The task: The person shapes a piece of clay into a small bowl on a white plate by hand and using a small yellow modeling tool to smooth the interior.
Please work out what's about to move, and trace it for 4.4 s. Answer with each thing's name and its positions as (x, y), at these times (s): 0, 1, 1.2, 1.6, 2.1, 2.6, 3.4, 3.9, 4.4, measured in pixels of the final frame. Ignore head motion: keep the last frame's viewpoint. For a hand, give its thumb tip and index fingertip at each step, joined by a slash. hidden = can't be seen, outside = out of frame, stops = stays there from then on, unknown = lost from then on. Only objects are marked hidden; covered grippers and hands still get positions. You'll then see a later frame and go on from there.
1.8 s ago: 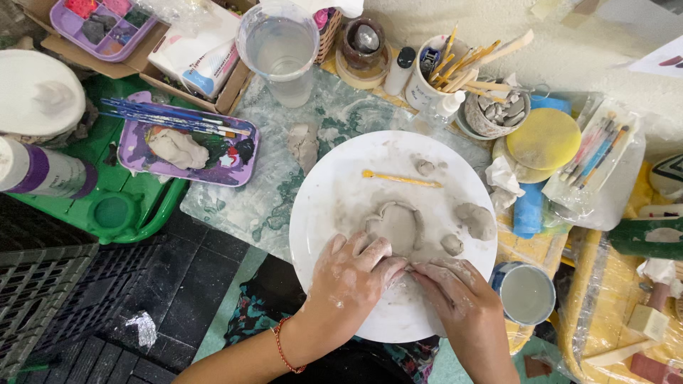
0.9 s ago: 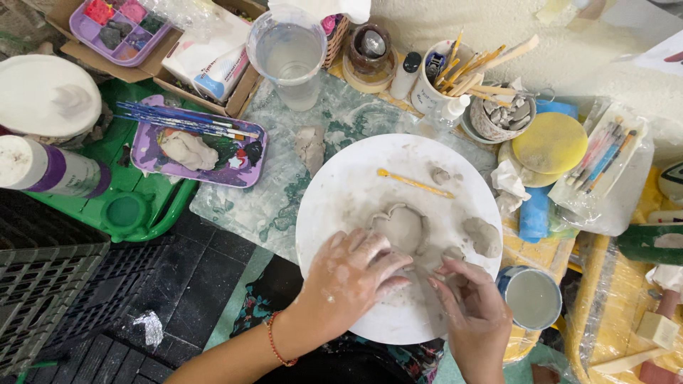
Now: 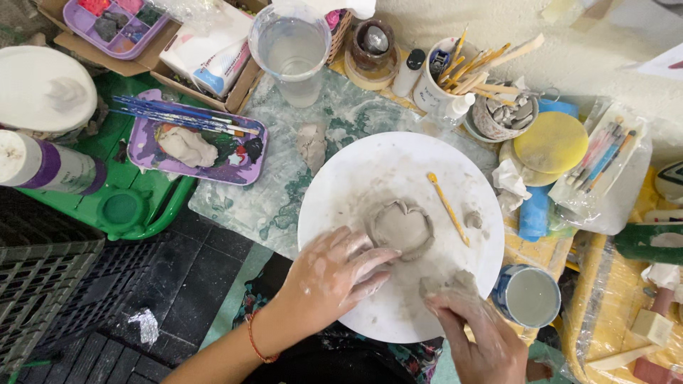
left hand: (386, 280)/(393, 253) (394, 272)/(384, 263) (392, 271)/(386, 263) (394, 273)/(390, 261) (391, 272)/(387, 260) (392, 272)/(393, 221) (387, 279)/(379, 198) (386, 295)/(359, 214) (393, 274)/(371, 209)
right hand: (435, 305)/(440, 296) (407, 277)/(408, 255) (410, 276)/(411, 257) (410, 275)/(411, 256) (409, 272)/(411, 253) (455, 302)/(481, 273) (440, 286)/(453, 263) (455, 263)/(474, 231) (436, 290)/(482, 253)

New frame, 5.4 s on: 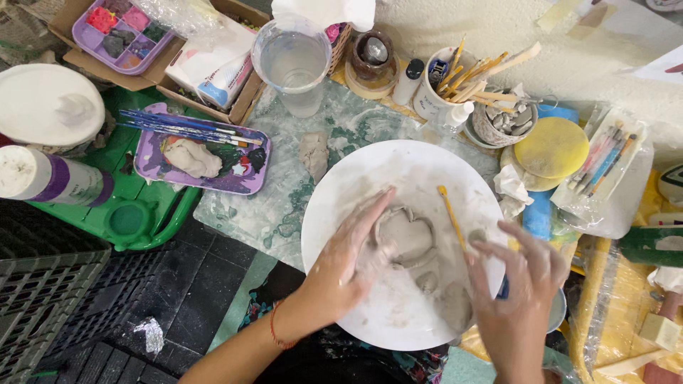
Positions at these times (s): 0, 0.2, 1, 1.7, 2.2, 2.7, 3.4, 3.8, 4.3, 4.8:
small yellow modeling tool: (454, 222) (458, 237) (446, 208) (426, 259) (407, 245) (401, 237) (404, 239) (407, 244) (411, 236) (411, 239)
left hand: (394, 252)/(389, 190) (389, 227)/(408, 183) (390, 215)/(411, 192) (385, 223)/(392, 195) (382, 224)/(380, 195) (383, 221)/(382, 203) (383, 221)/(382, 200) (384, 219)/(386, 199) (377, 250)/(368, 203) (378, 260)/(359, 206)
right hand: (468, 258)/(481, 247) (453, 238)/(470, 226) (445, 221)/(456, 210) (427, 279)/(432, 271) (409, 265)/(416, 259) (402, 256)/(408, 251) (407, 258)/(412, 254) (412, 264)/(419, 257) (406, 258)/(412, 251) (408, 262)/(412, 255)

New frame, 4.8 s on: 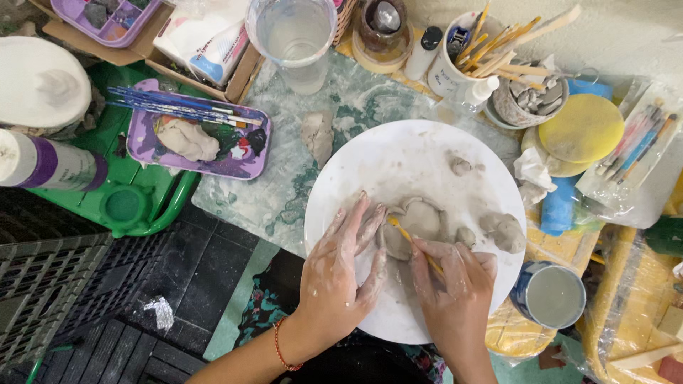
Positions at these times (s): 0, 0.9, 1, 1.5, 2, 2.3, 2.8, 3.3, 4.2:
small yellow modeling tool: (422, 251) (423, 249) (425, 246) (423, 242) (424, 242) (421, 241) (425, 245) (422, 247) (434, 242)
left hand: (382, 255)/(361, 197) (387, 254)/(366, 203) (382, 249)/(362, 198) (383, 232)/(365, 178) (381, 232)/(372, 176) (384, 228)/(368, 173) (380, 228)/(373, 174) (383, 224)/(384, 180) (375, 226)/(391, 196)
right hand: (415, 255)/(419, 248) (416, 250)/(422, 245) (420, 250)/(427, 244) (418, 246)/(423, 240) (418, 243)/(422, 237) (415, 246)/(419, 237) (420, 249)/(426, 242) (418, 254)/(421, 247) (434, 252)/(436, 241)

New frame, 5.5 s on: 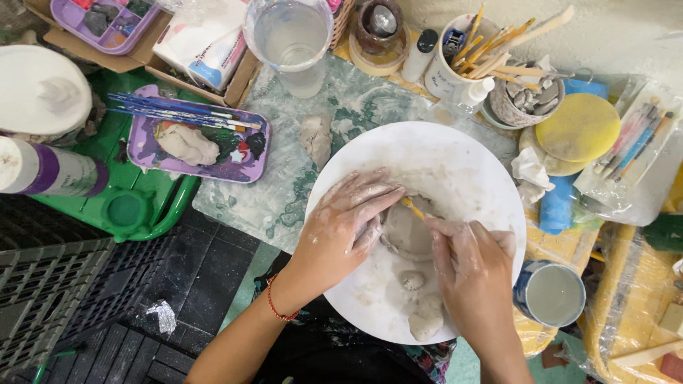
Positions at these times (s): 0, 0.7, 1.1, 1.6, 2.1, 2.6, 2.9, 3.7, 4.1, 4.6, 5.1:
small yellow modeling tool: (438, 229) (434, 232) (437, 232) (435, 239) (426, 237) (425, 244) (436, 241) (428, 237) (427, 239) (435, 238) (432, 237)
left hand: (377, 222)/(402, 189) (374, 237)/(392, 198) (373, 232)/(390, 198) (383, 226)/(387, 201) (384, 219)/(390, 200) (377, 242)/(380, 213) (382, 232)/(387, 201) (381, 224)/(388, 201) (381, 219)/(389, 202) (389, 217)/(389, 203) (395, 208)/(400, 197)
right hand: (434, 237)/(433, 225) (432, 244)/(428, 226) (437, 244)/(434, 230) (435, 249)/(432, 234) (426, 248)/(423, 234) (422, 254)/(422, 239) (434, 252)/(434, 239) (429, 249)/(427, 234) (426, 246)/(424, 229) (433, 249)/(433, 232) (428, 243)/(429, 228)

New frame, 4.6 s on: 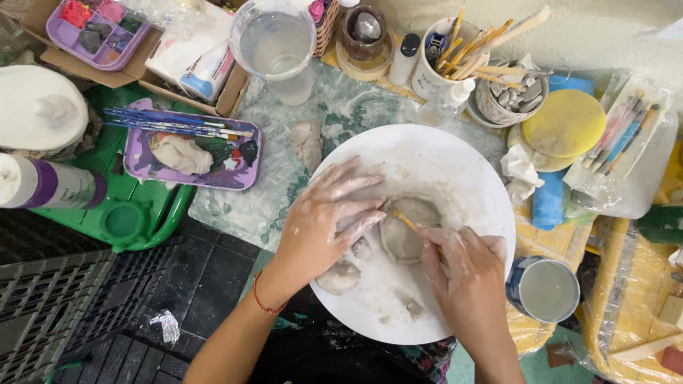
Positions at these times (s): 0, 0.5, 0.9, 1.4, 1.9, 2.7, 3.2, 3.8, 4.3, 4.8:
small yellow modeling tool: (425, 238) (423, 236) (431, 245) (432, 245) (429, 242) (426, 238) (421, 239) (431, 245) (443, 254) (447, 293)
left hand: (379, 219)/(379, 205) (385, 210)/(390, 199) (386, 209)/(388, 193) (386, 250)/(379, 212) (381, 226)/(378, 210) (384, 219)/(387, 209) (387, 233)/(383, 217) (386, 239)/(376, 215) (390, 250)/(390, 200) (430, 294)/(433, 275)
right hand: (424, 249)/(423, 232) (419, 243)/(419, 228) (429, 252)/(428, 238) (432, 253)/(433, 242) (427, 252)/(427, 239) (421, 244)/(421, 229) (417, 248)/(416, 233) (429, 254)/(429, 239) (450, 266)/(453, 252) (454, 297)/(467, 307)

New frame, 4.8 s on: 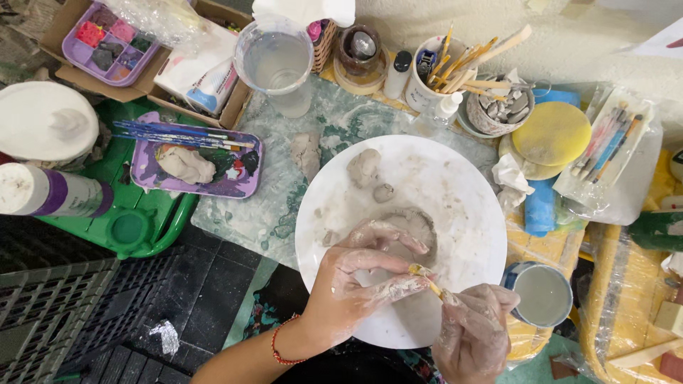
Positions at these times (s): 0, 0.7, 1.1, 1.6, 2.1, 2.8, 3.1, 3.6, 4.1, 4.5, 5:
small yellow modeling tool: (440, 292) (461, 305) (468, 294) (464, 300) (475, 316) (451, 331) (453, 339) (451, 272) (431, 227) (438, 228) (446, 237)
left hand: (421, 291)/(424, 273) (407, 284)/(408, 252) (432, 308)/(436, 270) (438, 316)/(440, 271) (429, 354)/(441, 287) (426, 353)/(448, 280) (426, 343)/(441, 312) (396, 266)/(397, 203) (396, 212)/(411, 171) (399, 211)/(410, 177) (403, 214)/(411, 185)
right hand: (447, 297)/(459, 305) (464, 305)/(456, 314) (483, 308)/(482, 302) (478, 320)/(474, 307) (492, 328)/(483, 322) (470, 330)/(458, 326) (472, 333)/(460, 332) (466, 294)/(465, 278) (439, 236)/(438, 225) (443, 234)/(449, 229) (452, 243)/(459, 235)

